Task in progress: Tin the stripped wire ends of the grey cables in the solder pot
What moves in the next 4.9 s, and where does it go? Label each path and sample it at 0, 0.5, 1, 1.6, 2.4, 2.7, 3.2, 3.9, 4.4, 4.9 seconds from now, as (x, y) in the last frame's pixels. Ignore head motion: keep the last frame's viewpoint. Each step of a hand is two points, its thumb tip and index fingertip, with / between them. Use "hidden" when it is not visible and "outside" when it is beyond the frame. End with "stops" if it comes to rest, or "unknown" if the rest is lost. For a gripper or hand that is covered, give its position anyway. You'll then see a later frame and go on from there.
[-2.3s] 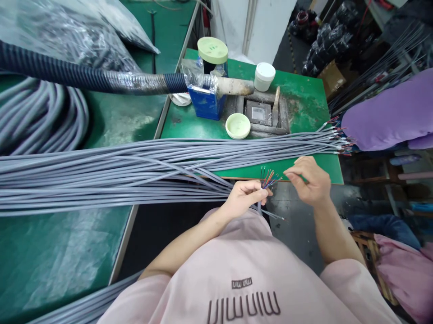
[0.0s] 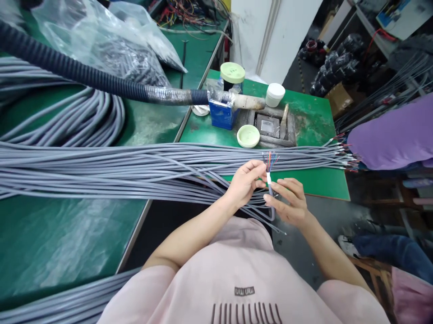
grey multi-core cable with stripped ends: (272, 198) (273, 196) (304, 186) (285, 172) (296, 152) (294, 150) (293, 151) (279, 209) (279, 210) (275, 212)
left hand: (267, 166)/(263, 169) (266, 169)/(261, 172) (211, 303)/(229, 274) outside/(220, 286) (240, 168)/(239, 164) (240, 167)/(239, 164) (239, 166)/(239, 163) (271, 190)/(275, 191) (276, 195)/(278, 193) (275, 197)/(265, 199)
right hand: (270, 202)/(264, 202) (269, 202)/(264, 199) (287, 135)/(282, 128) (256, 123)/(254, 123) (293, 101)/(289, 105) (289, 106)/(285, 110) (286, 109)/(283, 112) (282, 207)/(277, 195) (276, 204)/(271, 200) (274, 206)/(268, 203)

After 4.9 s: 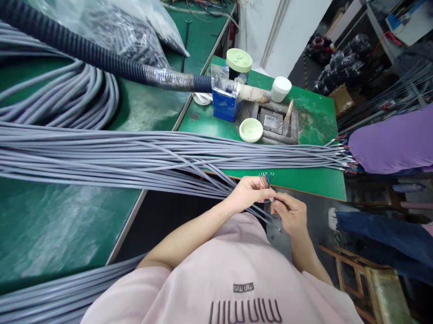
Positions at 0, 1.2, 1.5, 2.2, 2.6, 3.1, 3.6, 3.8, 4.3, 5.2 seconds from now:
grey multi-core cable with stripped ends: (275, 209) (271, 203) (274, 201) (269, 200) (269, 200) (279, 205) (274, 199) (274, 199) (271, 196) (292, 175)
left hand: (278, 194)/(266, 196) (271, 184)/(262, 190) (260, 172)/(255, 176) (265, 174)/(262, 173) (265, 173)/(262, 174) (269, 178)/(265, 180) (267, 178)/(265, 178) (268, 177)/(265, 178) (269, 177)/(264, 180) (246, 162)/(248, 159)
right hand: (274, 203)/(269, 199) (271, 202)/(265, 199) (273, 197)/(270, 194) (268, 196)/(264, 194) (267, 196)/(263, 194) (272, 188)/(265, 187) (272, 181)/(270, 184) (273, 179)/(271, 184) (274, 177)/(271, 180) (282, 119)/(283, 125)

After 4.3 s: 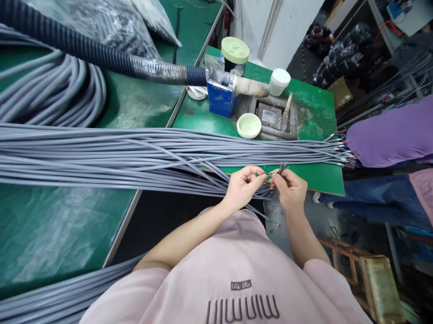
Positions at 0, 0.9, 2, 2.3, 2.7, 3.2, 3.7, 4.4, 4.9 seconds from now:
grey multi-core cable with stripped ends: (271, 193) (291, 171) (291, 167) (286, 168) (284, 168) (275, 179) (278, 182) (285, 169) (290, 161)
left hand: (269, 175)/(264, 177) (244, 159)/(246, 156) (244, 159)/(246, 157) (244, 159)/(246, 157) (244, 159)/(247, 157) (249, 150)/(247, 147) (262, 160)/(260, 159) (237, 151)/(238, 149) (236, 151)/(238, 149)
right hand: (273, 174)/(270, 177) (281, 114)/(282, 120) (279, 109)/(281, 116) (261, 115)/(268, 122) (254, 120)/(261, 125) (255, 143)/(263, 152) (259, 142)/(263, 152) (251, 125)/(255, 128) (279, 112)/(282, 117)

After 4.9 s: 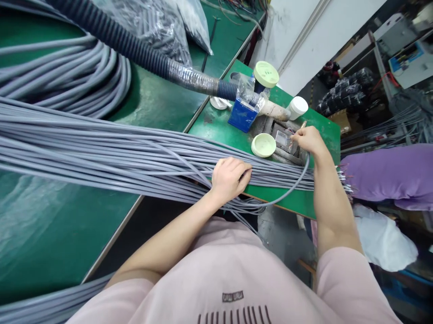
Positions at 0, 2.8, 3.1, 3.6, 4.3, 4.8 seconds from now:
grey multi-core cable with stripped ends: hidden hidden (297, 199) (307, 207) (314, 226) (285, 266)
left hand: (249, 171)/(251, 169) (266, 196)/(269, 187) (269, 197)/(267, 195) (276, 201)/(277, 197) (282, 211)/(283, 202) (297, 242)/(292, 241)

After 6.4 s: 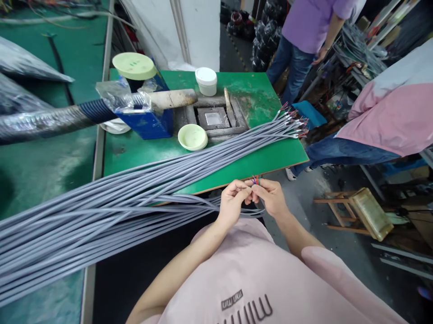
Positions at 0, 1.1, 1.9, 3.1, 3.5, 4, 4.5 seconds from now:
grey multi-core cable with stripped ends: (260, 210) (269, 177) (253, 174) (261, 168) stops
left hand: (250, 189)/(248, 192) (217, 176)/(215, 179) (215, 173)/(216, 176) stops
right hand: (252, 187)/(244, 187) (244, 130)/(251, 140) (193, 131)/(196, 132) (224, 112)/(228, 114) (223, 112)/(227, 114) stops

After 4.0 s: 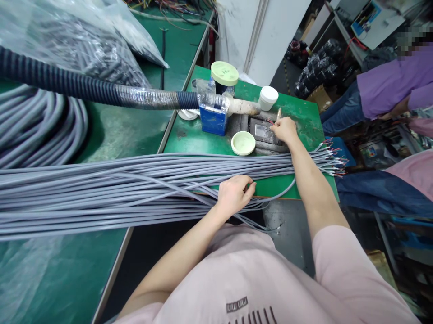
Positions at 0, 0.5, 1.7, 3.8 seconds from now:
grey multi-core cable with stripped ends: (288, 190) (285, 191) (294, 241) (280, 214)
left hand: (254, 184)/(253, 185) (254, 184)/(252, 186) (281, 201)/(278, 198) unknown
right hand: (272, 128)/(274, 130) (270, 129)/(271, 130) (285, 198)/(285, 207) (278, 208)/(274, 202)

